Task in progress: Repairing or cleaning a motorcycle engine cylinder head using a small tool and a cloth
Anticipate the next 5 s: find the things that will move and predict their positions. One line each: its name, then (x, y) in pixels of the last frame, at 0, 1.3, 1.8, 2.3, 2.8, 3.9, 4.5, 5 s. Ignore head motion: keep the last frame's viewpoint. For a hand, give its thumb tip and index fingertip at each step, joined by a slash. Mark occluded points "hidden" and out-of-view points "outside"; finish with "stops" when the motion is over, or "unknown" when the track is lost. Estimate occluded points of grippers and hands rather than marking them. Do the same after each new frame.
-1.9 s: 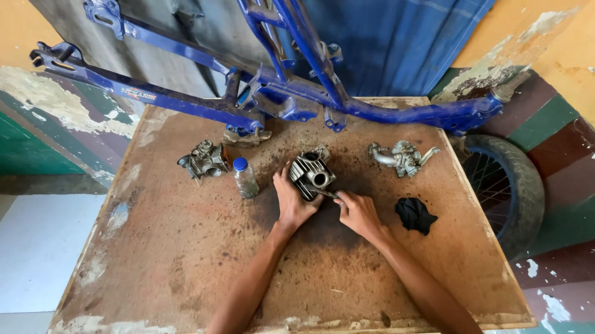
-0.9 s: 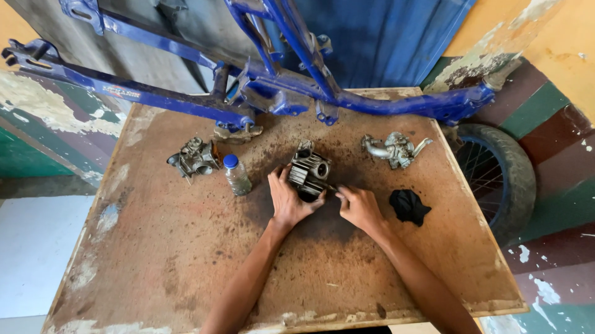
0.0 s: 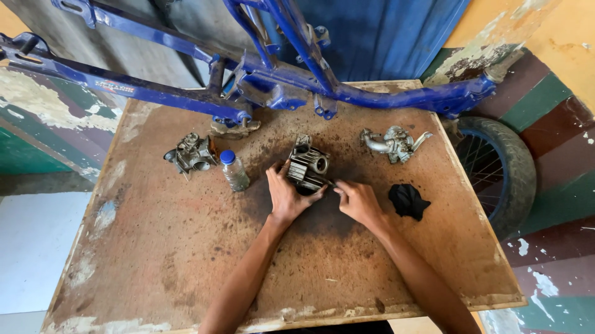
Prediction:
right hand: (339, 191)/(335, 186) (339, 192)/(337, 188) (340, 192)/(338, 190) (341, 192)/(336, 188) (334, 189)/(331, 188) (335, 186)/(335, 181) (340, 183)/(340, 180) (337, 181)/(337, 175)

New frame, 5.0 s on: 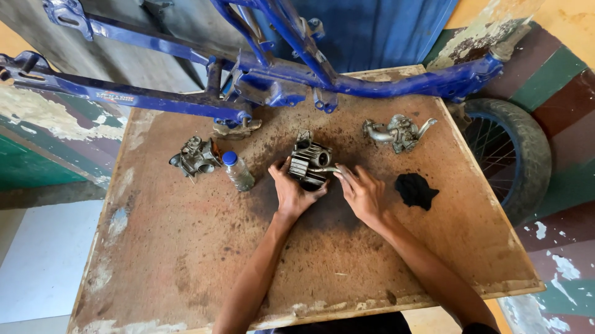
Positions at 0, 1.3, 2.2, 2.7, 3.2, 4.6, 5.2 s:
small cleaning brush: (332, 171) (330, 185) (330, 189) (328, 178) (330, 176) (344, 178) (329, 182)
right hand: (341, 174)/(340, 168) (336, 182)/(343, 204) (334, 192)/(338, 208) (334, 183)/(338, 178) (336, 181)/(341, 178) (355, 184)/(360, 182) (334, 188)/(336, 184)

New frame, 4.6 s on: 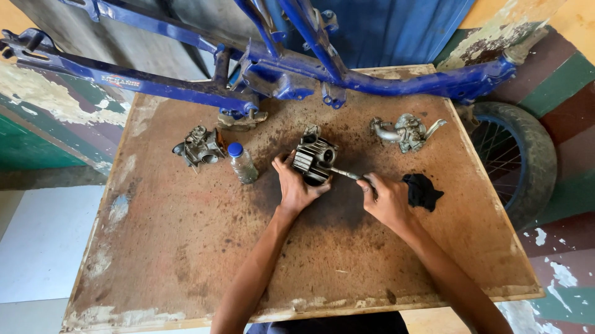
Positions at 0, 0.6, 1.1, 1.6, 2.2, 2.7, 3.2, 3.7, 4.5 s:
small cleaning brush: (350, 175) (334, 179) (344, 183) (333, 180) (340, 180) (347, 180) (336, 169) (339, 177) (334, 174)
right hand: (360, 182)/(365, 180) (339, 184)/(341, 181) (355, 188)/(357, 187) (336, 181)/(338, 179) (352, 185)/(353, 184) (357, 185)/(357, 184) (350, 178)/(341, 168) (363, 200)/(352, 183) (348, 186)/(337, 172)

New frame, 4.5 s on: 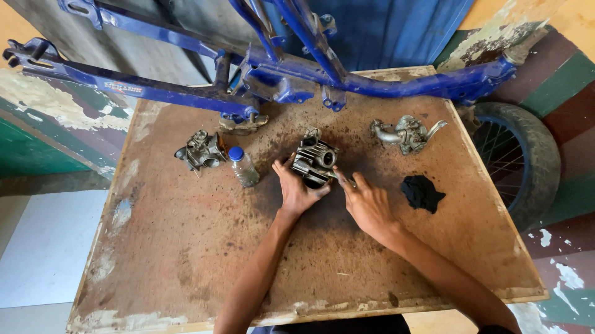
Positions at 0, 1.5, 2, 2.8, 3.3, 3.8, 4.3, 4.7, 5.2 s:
small cleaning brush: (335, 176) (334, 175) (338, 179) (350, 180) (348, 177) (338, 178) stops
right hand: (349, 188)/(338, 174) (344, 186)/(338, 174) (350, 192)/(344, 188) (362, 191)/(357, 184) (361, 189)/(353, 181) (351, 189)/(346, 184) stops

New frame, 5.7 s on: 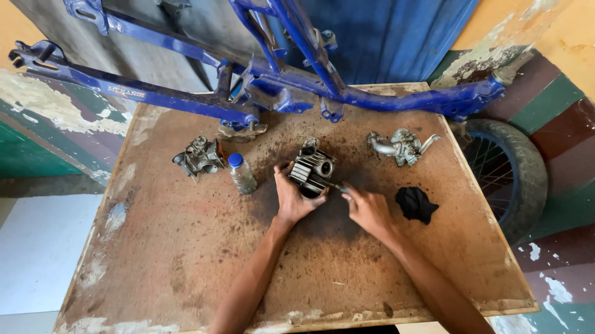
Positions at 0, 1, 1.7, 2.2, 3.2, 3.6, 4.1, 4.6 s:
right hand: (347, 197)/(343, 191) (353, 191)/(353, 185) (353, 189)/(352, 185) (347, 190)/(346, 185) (356, 193)/(356, 188) (357, 193)/(357, 187) (359, 192)/(359, 186) (350, 194)/(352, 188)

